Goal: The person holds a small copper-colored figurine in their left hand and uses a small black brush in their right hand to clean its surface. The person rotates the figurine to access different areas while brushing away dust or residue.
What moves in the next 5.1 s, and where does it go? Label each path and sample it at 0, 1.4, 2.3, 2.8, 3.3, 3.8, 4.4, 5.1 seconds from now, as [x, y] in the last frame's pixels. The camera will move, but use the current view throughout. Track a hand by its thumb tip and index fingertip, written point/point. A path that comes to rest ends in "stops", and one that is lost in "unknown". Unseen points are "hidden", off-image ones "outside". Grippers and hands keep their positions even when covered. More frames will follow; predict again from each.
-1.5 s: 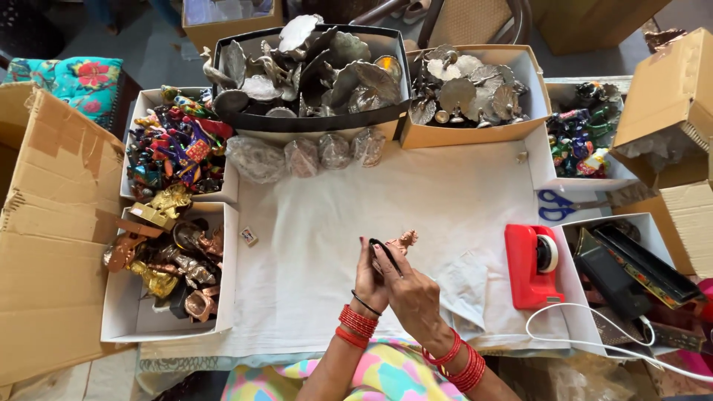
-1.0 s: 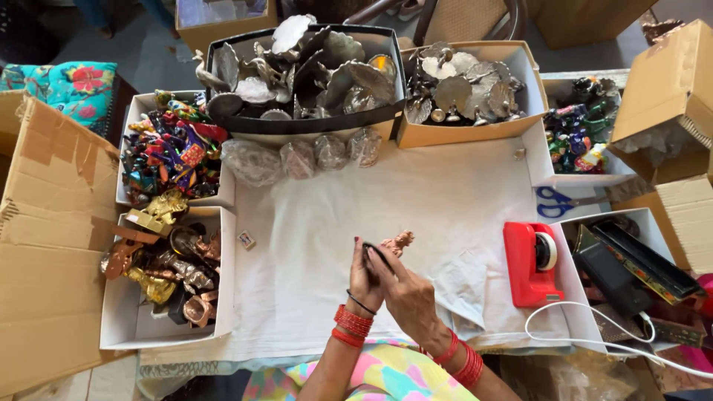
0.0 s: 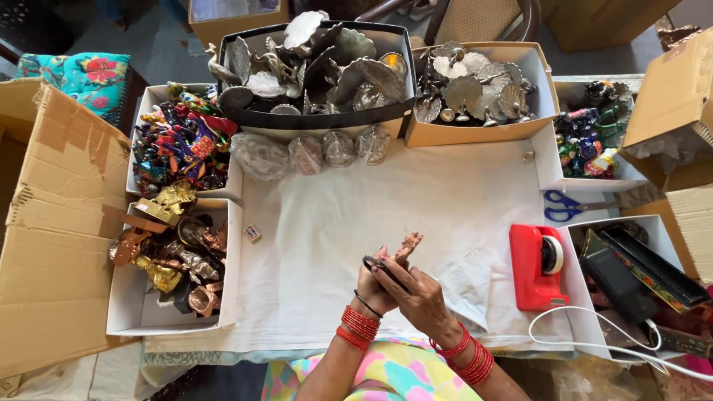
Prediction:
small black brush: [379, 267] [379, 263] [375, 260] [382, 261] [372, 256] [390, 268] [378, 269] [394, 275]
left hand: [381, 246]/[408, 239] [381, 243]/[410, 238] [380, 240]/[410, 234] [389, 240]/[402, 248] [379, 245]/[393, 244] [377, 237]/[407, 237] [386, 246]/[419, 233] [379, 244]/[406, 231]
right hand: [395, 283]/[379, 267] [397, 280]/[380, 266] [394, 280]/[376, 264] [400, 280]/[382, 265] [391, 277]/[374, 262] [402, 281]/[390, 269] [396, 283]/[378, 269] [406, 287]/[396, 276]

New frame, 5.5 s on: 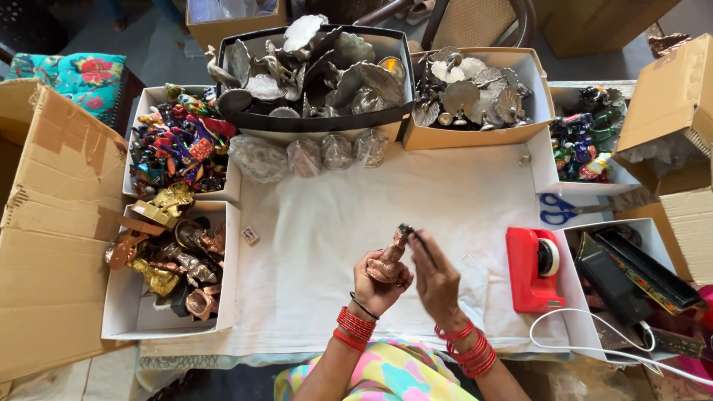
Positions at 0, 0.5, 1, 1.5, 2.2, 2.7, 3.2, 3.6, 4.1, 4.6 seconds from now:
small black brush: [413, 237] [408, 236] [409, 231] [399, 232] [392, 251] [394, 243] [397, 237] [389, 240] [376, 253] [385, 259]
left hand: [379, 250]/[396, 253] [379, 258]/[394, 256] [379, 250]/[390, 251] [376, 244]/[392, 246] [362, 240]/[385, 243] [360, 242]/[377, 244] [369, 241]/[392, 243] [375, 242]/[401, 239] [368, 241]/[399, 252] [366, 238]/[399, 248]
right hand: [418, 255]/[415, 234] [414, 251]/[412, 231] [418, 250]/[418, 229] [408, 257]/[402, 233] [400, 275]/[393, 251] [402, 264]/[394, 239] [405, 258]/[399, 233] [398, 265]/[394, 239] [386, 275]/[374, 251] [395, 281]/[385, 257]

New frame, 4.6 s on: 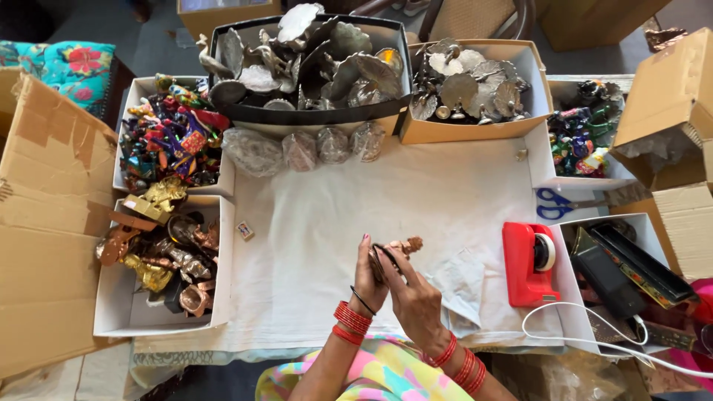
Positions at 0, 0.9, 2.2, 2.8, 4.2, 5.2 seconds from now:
small copper figurine: [399, 250] [386, 250] [387, 254] [385, 249] [413, 252] [389, 261]
small black brush: [382, 254] [376, 254] [398, 282] [397, 277] [384, 243] [406, 237]
left hand: [363, 233]/[396, 243] [353, 237]/[399, 241] [350, 240]/[378, 237] [357, 233]/[396, 237] [369, 246]/[389, 243] [373, 249]/[377, 254]
right hand: [392, 276]/[382, 253] [386, 278]/[382, 254] [397, 299]/[395, 279] [402, 300]/[397, 279] [395, 267]/[391, 241] [408, 259]/[407, 235]

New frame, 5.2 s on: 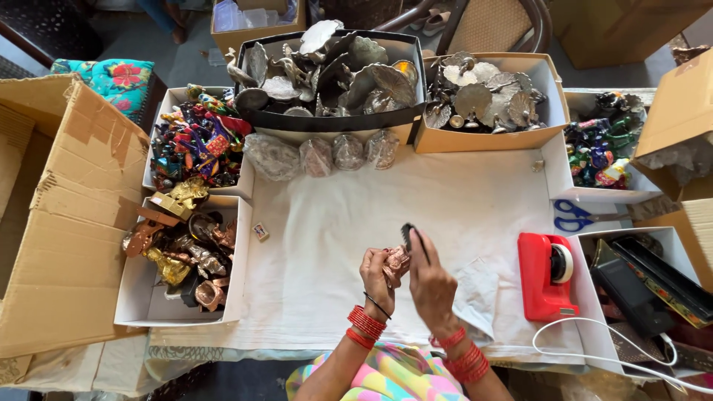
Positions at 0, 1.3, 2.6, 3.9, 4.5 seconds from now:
small copper figurine: [397, 262] [389, 260] [393, 250] [417, 267] [418, 259]
small black brush: [412, 235] [395, 251] [398, 267] [387, 261] [392, 251]
left hand: [380, 249]/[385, 254] [376, 253]/[377, 255] [376, 245]/[394, 241] [385, 253]/[415, 256] [380, 255]/[398, 252]
right hand: [413, 257]/[413, 233] [405, 269]/[404, 245] [405, 288]/[404, 263] [398, 284]/[392, 262] [403, 277]/[395, 250]

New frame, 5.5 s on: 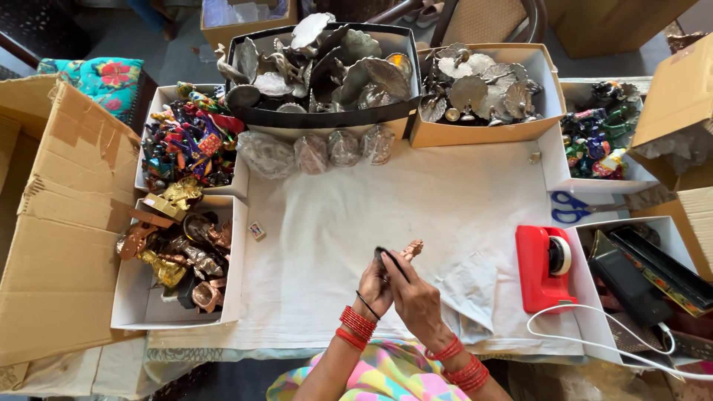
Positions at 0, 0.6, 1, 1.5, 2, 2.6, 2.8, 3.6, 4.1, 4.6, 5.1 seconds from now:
small copper figurine: [407, 254] [396, 245] [404, 257] [387, 253] [392, 256] [393, 257] [419, 263] [388, 264] [390, 264] [412, 258] [388, 266]
small black brush: [384, 257] [385, 256] [397, 274] [399, 277] [399, 276] [397, 276] [386, 252] [394, 252] [389, 247] [391, 252] [382, 251]
left hand: [377, 247]/[405, 246] [378, 245]/[402, 238] [385, 244]/[414, 246] [367, 242]/[396, 246] [371, 246]/[402, 249] [369, 243]/[383, 257] [386, 247]/[423, 254] [374, 244]/[394, 256] [373, 242]/[392, 266] [381, 239]/[406, 255] [359, 239]/[407, 251]
right hand: [393, 278]/[385, 256] [395, 277]/[389, 255] [409, 296]/[405, 273] [401, 299]/[395, 277] [403, 294]/[397, 272] [399, 298]/[394, 277] [395, 274]/[388, 252] [402, 278]/[397, 251] [395, 271]/[391, 245] [401, 276]/[398, 249] [394, 274]/[388, 250]

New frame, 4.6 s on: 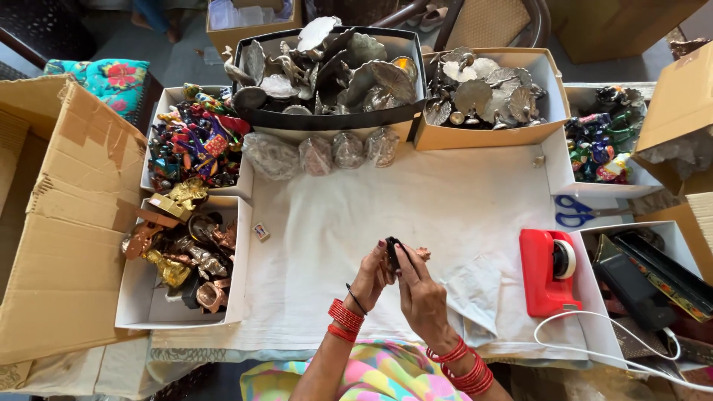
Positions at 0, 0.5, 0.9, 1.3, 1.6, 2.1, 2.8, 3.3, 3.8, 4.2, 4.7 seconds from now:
small copper figurine: [414, 255] [390, 263] [410, 268] [385, 257] [407, 259] [413, 262] [390, 249] [389, 252] [419, 258] [396, 253] [394, 252]
small black brush: [393, 250] [384, 249] [391, 261] [390, 270] [384, 256] [385, 255] [399, 273] [393, 281] [390, 252] [398, 266] [396, 271]
left hand: [384, 236]/[408, 253] [361, 235]/[409, 248] [368, 242]/[381, 258] [352, 237]/[372, 247] [365, 251]/[379, 263] [372, 242]/[409, 250] [367, 238]/[384, 241] [371, 244]/[380, 254] [390, 251]/[426, 248] [375, 248]/[395, 250] [373, 245]/[399, 245]
right hand: [403, 273]/[400, 246] [396, 271]/[390, 247] [398, 285]/[392, 261] [396, 294]/[389, 271] [396, 278]/[390, 255] [399, 275]/[391, 251] [404, 296]/[397, 275] [401, 298]/[395, 280] [403, 276]/[396, 254] [404, 287]/[398, 268] [400, 290]/[394, 272]

